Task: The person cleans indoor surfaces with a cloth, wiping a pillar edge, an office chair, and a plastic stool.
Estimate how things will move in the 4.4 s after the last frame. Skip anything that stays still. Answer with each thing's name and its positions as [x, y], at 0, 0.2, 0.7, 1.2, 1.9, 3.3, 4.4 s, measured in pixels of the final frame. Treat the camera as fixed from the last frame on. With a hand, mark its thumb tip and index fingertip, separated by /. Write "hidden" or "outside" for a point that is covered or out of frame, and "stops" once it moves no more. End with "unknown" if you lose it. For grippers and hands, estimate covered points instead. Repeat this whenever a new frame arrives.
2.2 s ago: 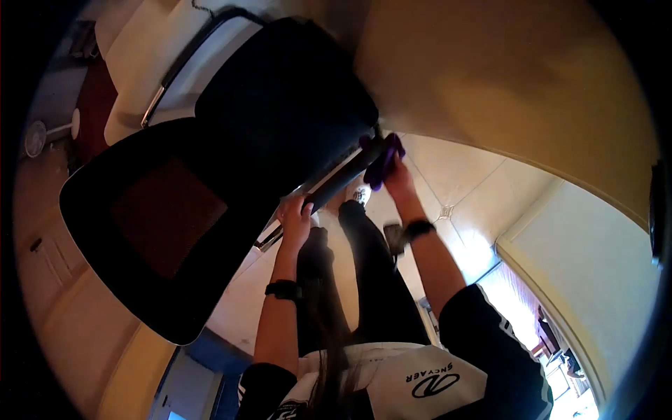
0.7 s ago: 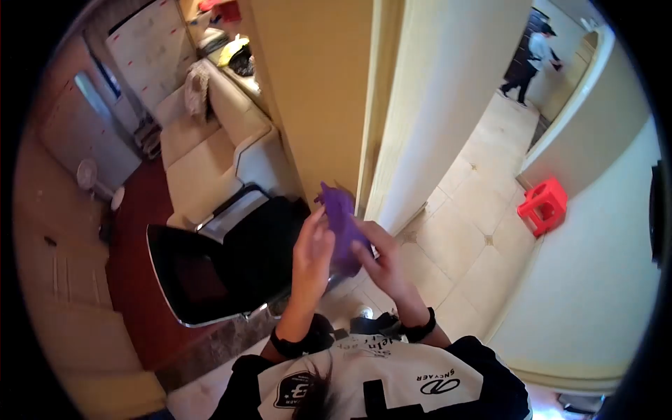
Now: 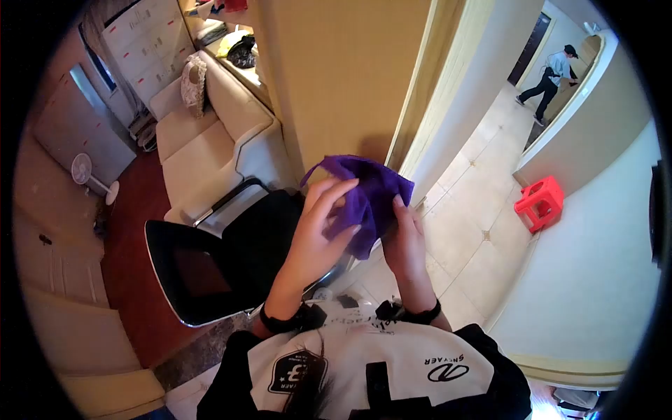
purple cloth: [363, 197] [369, 209] [361, 223] [359, 212] [361, 202] [371, 165] [371, 161]
left hand: [355, 229]/[352, 185] [325, 210]/[322, 181] [273, 204]/[274, 188] [270, 202]/[274, 195] [266, 163]/[269, 160] [338, 137]/[324, 138] [393, 177]/[347, 124]
right hand: [396, 198]/[378, 191] [421, 198]/[404, 191] [466, 216]/[472, 198] [466, 214]/[461, 203] [466, 200]/[458, 196] [386, 163]/[436, 137] [387, 169]/[434, 140]

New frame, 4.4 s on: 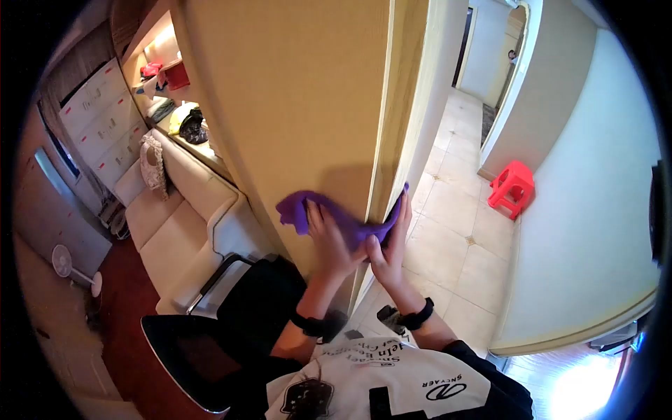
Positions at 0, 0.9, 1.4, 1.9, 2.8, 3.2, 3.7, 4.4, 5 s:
purple cloth: [352, 228] [337, 182] [293, 185] [248, 136] [266, 52] [285, 64] [253, 116] [277, 183] [279, 184]
left hand: [375, 236]/[320, 197] [349, 194]/[289, 152] [310, 189]/[264, 163] [246, 127]/[225, 106] [259, 55]/[220, 22] [292, 73]/[247, 18] [240, 129]/[243, 119] [269, 193]/[278, 187] [291, 199]/[279, 181]
right hand: [369, 232]/[406, 190] [362, 180]/[417, 139] [299, 196]/[291, 163] [254, 157]/[235, 118] [297, 89]/[287, 35] [324, 95]/[330, 36] [235, 140]/[222, 111] [269, 204]/[258, 182] [277, 209]/[261, 186]

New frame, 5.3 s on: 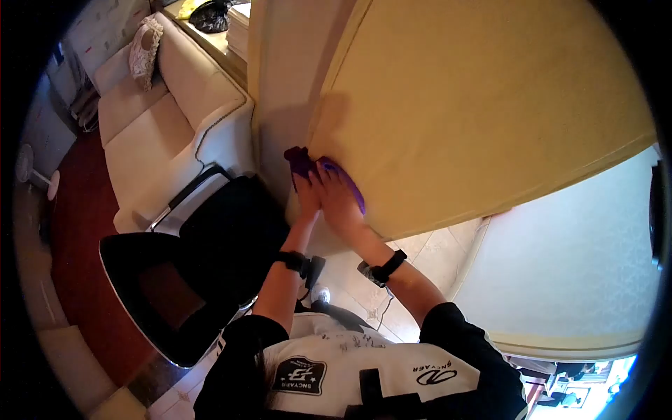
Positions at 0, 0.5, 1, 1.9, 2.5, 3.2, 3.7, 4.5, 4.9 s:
purple cloth: [323, 173] [384, 181] [412, 218] [400, 227] [363, 236] [329, 247] [325, 228] [310, 225] [307, 221]
left hand: [318, 178]/[312, 165] [372, 182]/[349, 152] [423, 225]/[398, 187] [408, 225]/[374, 188] [369, 238]/[350, 209] [329, 247]/[315, 235] [320, 230]/[317, 221] [314, 238]/[308, 229] [298, 269]/[302, 267]
right hand: [325, 195]/[315, 170] [393, 209]/[402, 177] [418, 230]/[449, 215] [403, 229]/[441, 214] [377, 238]/[401, 226] [335, 248]/[349, 244] [320, 248]/[321, 241] [302, 233]/[295, 221] [304, 216]/[294, 208]

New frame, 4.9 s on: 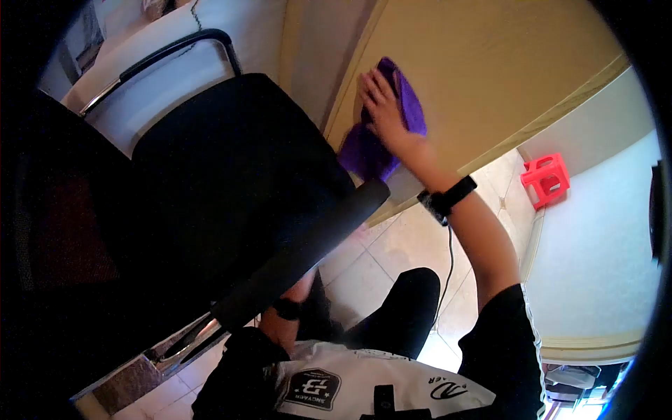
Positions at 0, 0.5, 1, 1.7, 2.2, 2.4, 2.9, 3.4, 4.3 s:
purple cloth: [383, 124] [367, 102] [362, 96] [389, 90] [402, 121] [390, 144] [443, 123] [467, 157] [484, 145]
left hand: [354, 233]/[360, 230] [366, 115]/[339, 110] [341, 107]/[341, 106] [372, 105]/[371, 100] [399, 140]/[394, 112] [388, 163]/[388, 134] [383, 120]/[389, 103] [372, 267]/[376, 259] [494, 146]/[493, 102]
right hand: [376, 116]/[362, 89] [364, 91]/[341, 62] [349, 93]/[349, 85] [382, 107]/[379, 89] [412, 130]/[406, 93] [393, 160]/[392, 126] [458, 134]/[481, 107] [459, 158]/[499, 131] [479, 168]/[515, 147]

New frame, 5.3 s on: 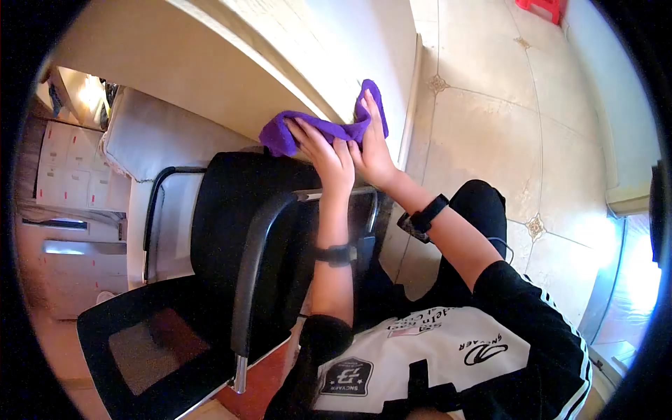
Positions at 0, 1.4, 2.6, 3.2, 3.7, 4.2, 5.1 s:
purple cloth: [331, 129] [385, 184] [364, 163] [359, 164] [340, 152] [346, 128] [493, 214]
left hand: [341, 133]/[294, 117] [402, 190]/[370, 176] [344, 164]/[322, 160] [380, 169]/[354, 154] [345, 156]/[316, 141] [372, 163]/[350, 130] [485, 212]/[483, 167]
right hand: [349, 140]/[362, 99] [389, 190]/[404, 172] [372, 165]/[386, 138] [369, 156]/[379, 124] [365, 142]/[363, 117] [385, 152]/[383, 134] [501, 195]/[485, 147]

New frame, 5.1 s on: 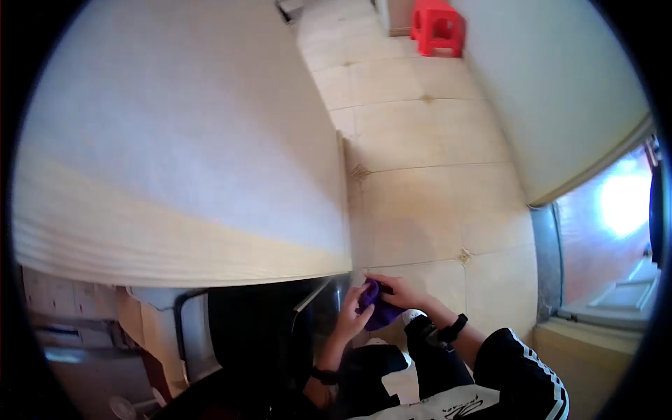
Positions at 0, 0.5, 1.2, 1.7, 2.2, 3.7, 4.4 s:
purple cloth: [378, 304] [551, 278] [554, 54] [555, 34] [523, 3] outside [443, 2]
left hand: [374, 305]/[369, 286] [553, 266]/[543, 255] [555, 28]/[559, 36] [543, 13]/[539, 11] [510, 1]/outside outside [435, 8]/[426, 4]
right hand: [383, 293]/[369, 274] [553, 265]/[560, 229] [574, 79]/[552, 76] [573, 45]/[567, 47] [535, 8]/[534, 5] outside [439, 5]/outside

